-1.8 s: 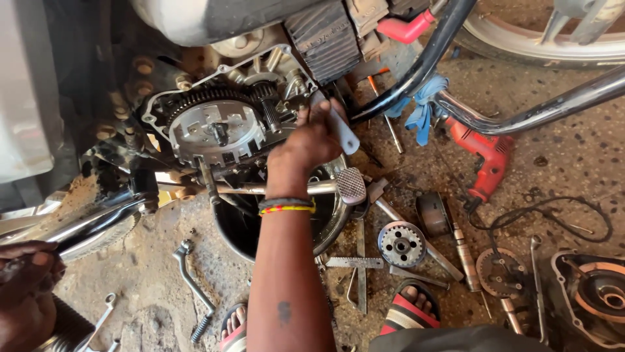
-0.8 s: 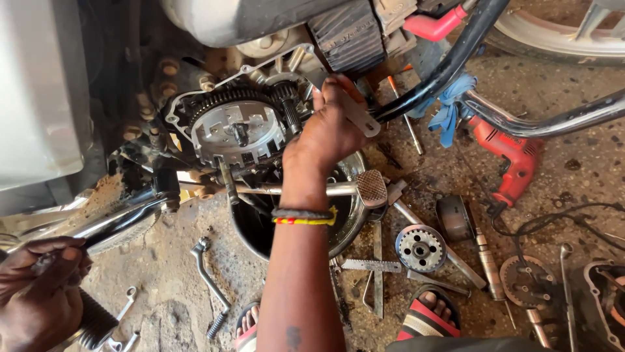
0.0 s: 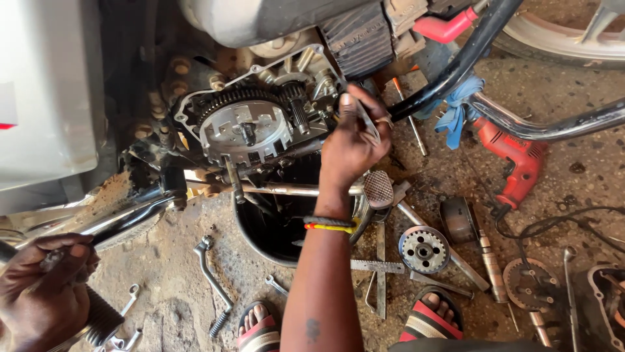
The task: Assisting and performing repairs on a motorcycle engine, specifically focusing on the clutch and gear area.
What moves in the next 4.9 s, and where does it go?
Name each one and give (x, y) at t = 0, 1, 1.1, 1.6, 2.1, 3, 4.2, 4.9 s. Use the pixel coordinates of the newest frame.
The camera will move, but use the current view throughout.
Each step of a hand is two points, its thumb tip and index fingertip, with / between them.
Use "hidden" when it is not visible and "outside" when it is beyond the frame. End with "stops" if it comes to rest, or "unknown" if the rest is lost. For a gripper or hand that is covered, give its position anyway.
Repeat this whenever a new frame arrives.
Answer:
small dirty cloth wad: (54, 258) (57, 253) (63, 250) (54, 254) (51, 256) (54, 260) stops

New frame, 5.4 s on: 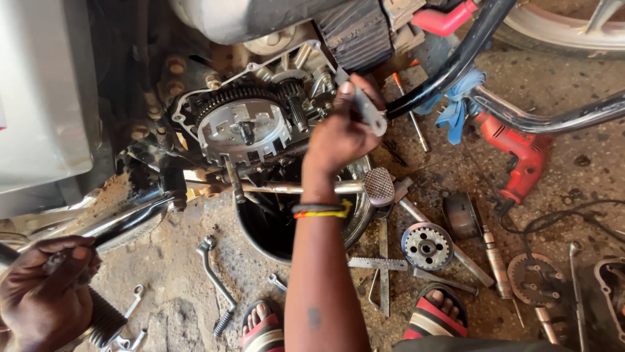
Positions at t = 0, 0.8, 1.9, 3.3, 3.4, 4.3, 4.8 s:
flat metal scraper blade: (362, 103) (352, 115) (344, 122) (262, 225) (254, 243) (121, 247) (158, 230)
small dirty cloth wad: (56, 261) (54, 264) (48, 263) (212, 251) (230, 234) (346, 130) (328, 67)
left hand: (77, 258)/(78, 256) (78, 256)/(80, 255) (72, 256)/(73, 258) (227, 256)/(229, 243) (205, 251)/(209, 235) (122, 234)/(169, 219) (167, 219)/(207, 222)
right hand: (346, 85)/(354, 80) (342, 98)/(350, 92) (340, 99)/(350, 91) (231, 255)/(231, 242) (248, 246)/(246, 236) (346, 128)/(346, 115) (330, 103)/(317, 66)

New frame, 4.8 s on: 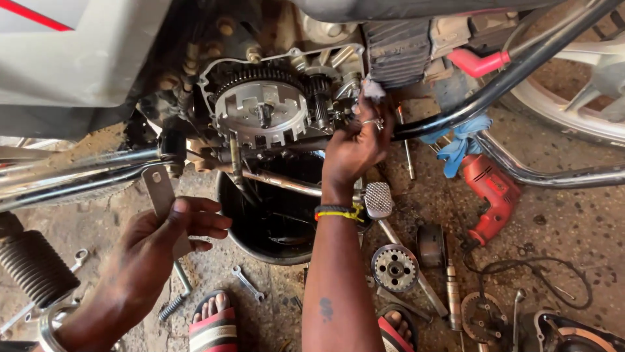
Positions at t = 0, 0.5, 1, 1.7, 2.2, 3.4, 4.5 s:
flat metal scraper blade: (166, 209) (151, 221) (183, 211) (232, 172) (402, 163) (373, 118) hidden
small dirty cloth wad: (372, 89) (355, 118) hidden hidden hidden hidden hidden
left hand: (181, 199)/(216, 210) (164, 209)/(204, 217) (198, 206)/(230, 212) (249, 190)/(255, 207) (278, 215)/(269, 224) (353, 123)/(346, 143) (314, 224)/(318, 228)
right hand: (362, 121)/(365, 86) (355, 117)/(362, 105) (321, 124)/(323, 121) (247, 201)/(255, 174) (423, 147)/(420, 143) (390, 124)/(375, 107) (375, 124)/(382, 125)

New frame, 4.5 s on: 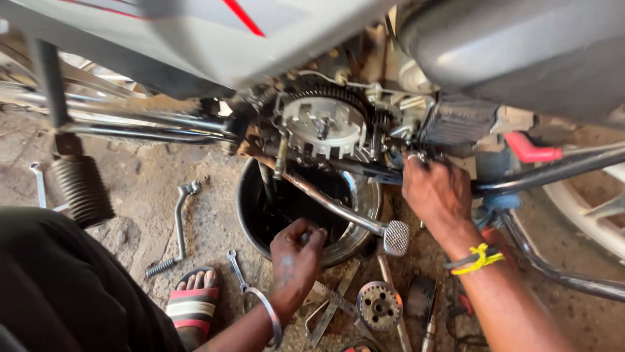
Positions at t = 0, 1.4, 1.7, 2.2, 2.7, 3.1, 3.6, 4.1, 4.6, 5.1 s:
left hand: (322, 229)/(324, 234) (173, 128)/(174, 140) (183, 94)/(176, 99) (193, 101)/(179, 97) (189, 93)/(179, 93) (196, 92)/(182, 101) (196, 93)/(181, 102) (193, 93)/(181, 104) (194, 91)/(179, 103) (192, 95)/(179, 109)
right hand: (406, 160)/(411, 164) (402, 162)/(404, 164) (399, 164)/(399, 158) (404, 160)/(406, 157) (402, 161)/(401, 156) (405, 160)/(404, 154) (399, 166)/(401, 163) (404, 174)/(404, 167) stops

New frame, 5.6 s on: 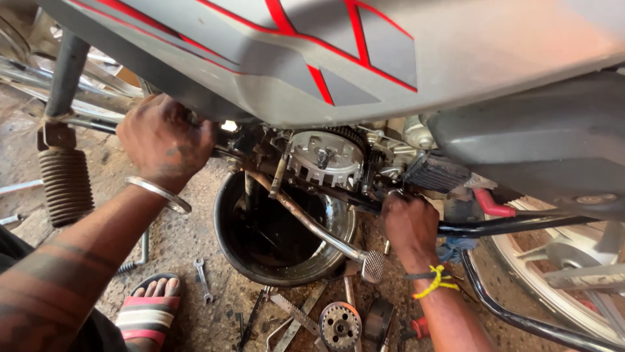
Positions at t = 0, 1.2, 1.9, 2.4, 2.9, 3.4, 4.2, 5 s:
left hand: (205, 116)/(189, 120) (202, 108)/(192, 115) (210, 109)/(192, 114) (208, 116)/(188, 117) (218, 111)/(192, 107) (214, 108)/(198, 106) (219, 104)/(205, 106) (229, 103)/(214, 106)
right hand: (391, 203)/(388, 205) (390, 203)/(385, 194) (384, 203)/(381, 191) (385, 194)/(385, 196) (386, 195)/(387, 198) (388, 191)/(402, 186) (392, 194)/(395, 202) (388, 192)/(389, 194)

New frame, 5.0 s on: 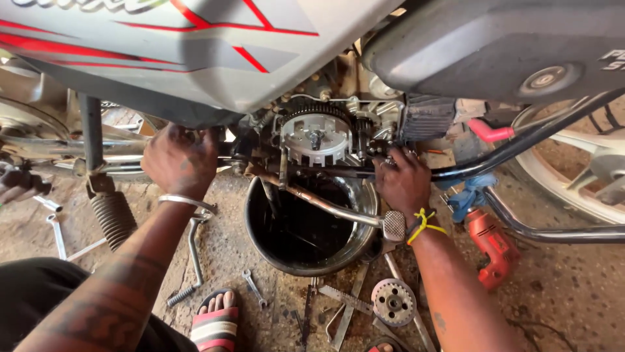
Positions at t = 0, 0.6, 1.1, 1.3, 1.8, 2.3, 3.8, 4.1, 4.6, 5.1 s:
left hand: (210, 123)/(199, 129) (205, 124)/(197, 130) (208, 121)/(199, 128) (208, 123)/(195, 126) (210, 128)/(196, 131) (203, 127)/(190, 133) (210, 133)/(195, 133) (208, 133)/(195, 135) (201, 130)/(197, 129) (198, 130)/(191, 131)

